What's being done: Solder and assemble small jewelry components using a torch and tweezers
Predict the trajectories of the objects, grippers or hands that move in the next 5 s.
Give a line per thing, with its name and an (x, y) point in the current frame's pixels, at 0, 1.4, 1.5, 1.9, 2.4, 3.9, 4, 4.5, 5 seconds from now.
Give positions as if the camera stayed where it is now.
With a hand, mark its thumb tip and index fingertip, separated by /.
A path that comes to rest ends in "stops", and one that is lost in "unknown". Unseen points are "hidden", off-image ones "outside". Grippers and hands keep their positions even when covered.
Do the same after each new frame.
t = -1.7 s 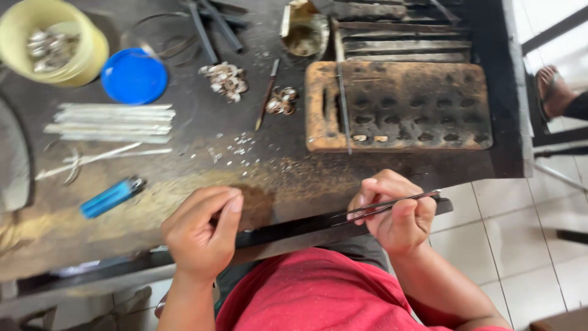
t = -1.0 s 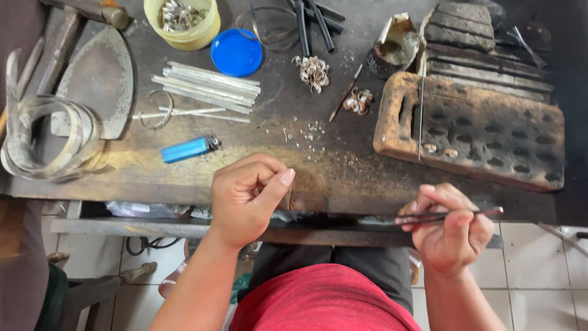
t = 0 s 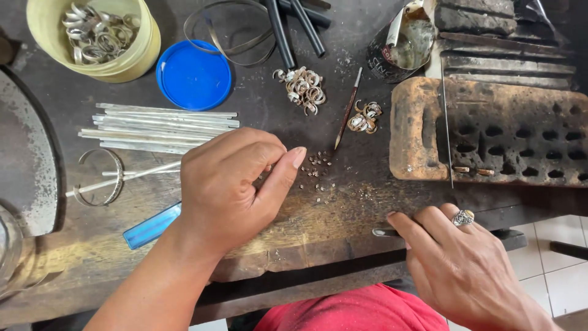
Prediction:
metal tweezers: (395, 233) (384, 211) stops
thin red-handled brush: (347, 109) (347, 109) (347, 109) (347, 109) (357, 99) (365, 261) (366, 262) (384, 269) (397, 268)
small gold-toned ring: hidden hidden hidden hidden hidden hidden hidden (338, 229) (355, 246)
left hand: (298, 146)/(282, 166) (287, 136)/(269, 167) (289, 138)/(266, 173) (229, 118)/(238, 163) (200, 123)/(218, 169) (349, 95)/(341, 96) (351, 90)/(344, 94) (337, 229)/(332, 227) (350, 243)/(345, 241)
right hand: (415, 239)/(395, 214) (372, 286)/(367, 279) (370, 282)/(368, 279) (397, 224)/(385, 219) (349, 152)/(347, 156) (401, 285)/(375, 272) (380, 285)/(380, 271) (407, 292)/(408, 282) (400, 264)/(384, 258)

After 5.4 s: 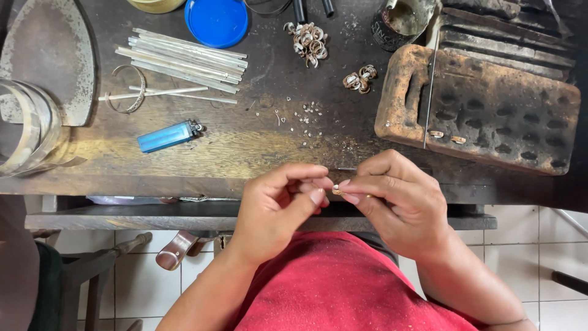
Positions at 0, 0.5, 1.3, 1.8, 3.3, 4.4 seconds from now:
thin red-handled brush: (367, 200) (378, 201) (389, 199) outside (407, 189) (383, 183)
small gold-toned ring: (337, 188) (336, 190) (337, 191) (341, 172) (329, 171) (328, 173)
left hand: (322, 190)/(326, 176) (334, 196)/(332, 196) (330, 194)/(335, 188) (338, 178)/(338, 173) (324, 176)/(325, 170) (324, 176)/(323, 169)
right hand: (350, 190)/(342, 186) (343, 199)/(346, 188) (375, 198)/(360, 181) outside (426, 192)/(418, 188) (400, 184)/(394, 179)

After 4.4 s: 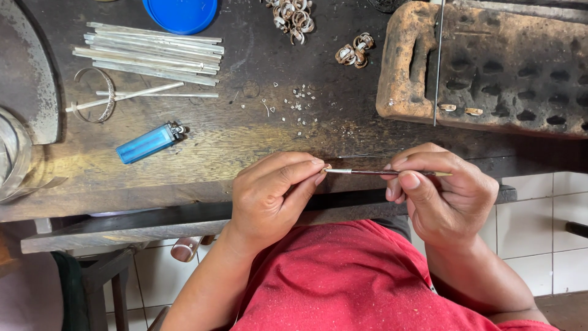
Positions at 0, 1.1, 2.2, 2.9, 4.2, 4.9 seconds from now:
metal tweezers: (369, 158) (369, 158) (446, 178) (422, 162) (409, 160) (412, 163)
thin red-handled brush: (388, 172) (337, 15) (338, 25) stops
small gold-toned ring: (326, 168) (320, 170) (340, 168) (339, 160) stops
left hand: (322, 172)/(320, 166) (315, 174)/(318, 170) (337, 172)/(338, 168) (335, 162)/(335, 159) stops
right hand: (408, 175)/(400, 168) (373, 44)/(358, 36) (418, 179)/(427, 169) (397, 152)/(403, 148) (390, 150)/(396, 146) (391, 150)/(395, 149)

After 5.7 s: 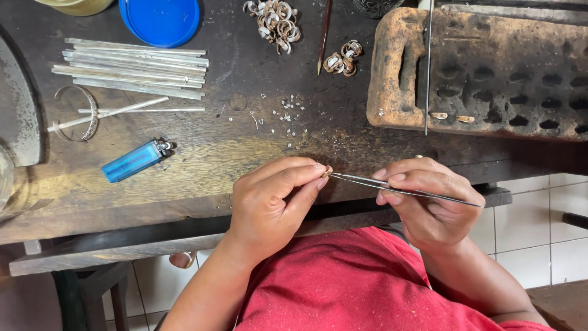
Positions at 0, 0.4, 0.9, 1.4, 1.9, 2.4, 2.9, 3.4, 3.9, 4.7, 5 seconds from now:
metal tweezers: (405, 190) (404, 191) (421, 185) (404, 174) (405, 175) (412, 183) (410, 181) (399, 174) (401, 172) (403, 184) (401, 186)
right hand: (385, 187)/(394, 184) (385, 187)/(393, 184) (398, 186)/(408, 174) (383, 164)/(388, 163) (383, 165)/(389, 166) (392, 190)/(402, 176) (388, 169)/(393, 168) (381, 165)/(383, 163) (382, 167)/(386, 164) (385, 186)/(396, 181) (381, 186)/(389, 181)

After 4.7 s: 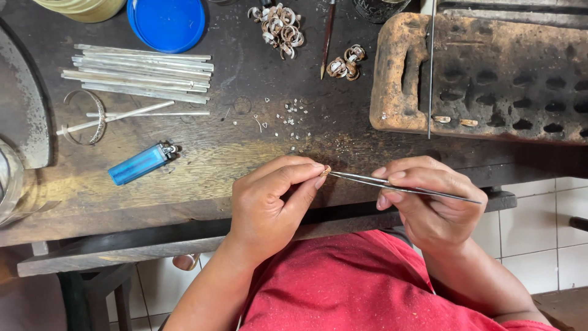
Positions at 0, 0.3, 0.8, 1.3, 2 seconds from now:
metal tweezers: (405, 188) (403, 190) (405, 191) (390, 181) (336, 142)
small gold-toned ring: (325, 170) (325, 170) (325, 169) (286, 174) (278, 175)
left hand: (322, 175)/(324, 171) (321, 174)/(323, 171) (322, 175)/(322, 171) (284, 180)/(285, 176) (275, 179)/(273, 176)
right hand: (387, 189)/(398, 184) (383, 189)/(390, 185) (386, 193)/(397, 185) (364, 176)/(370, 168) (319, 136)/(320, 133)

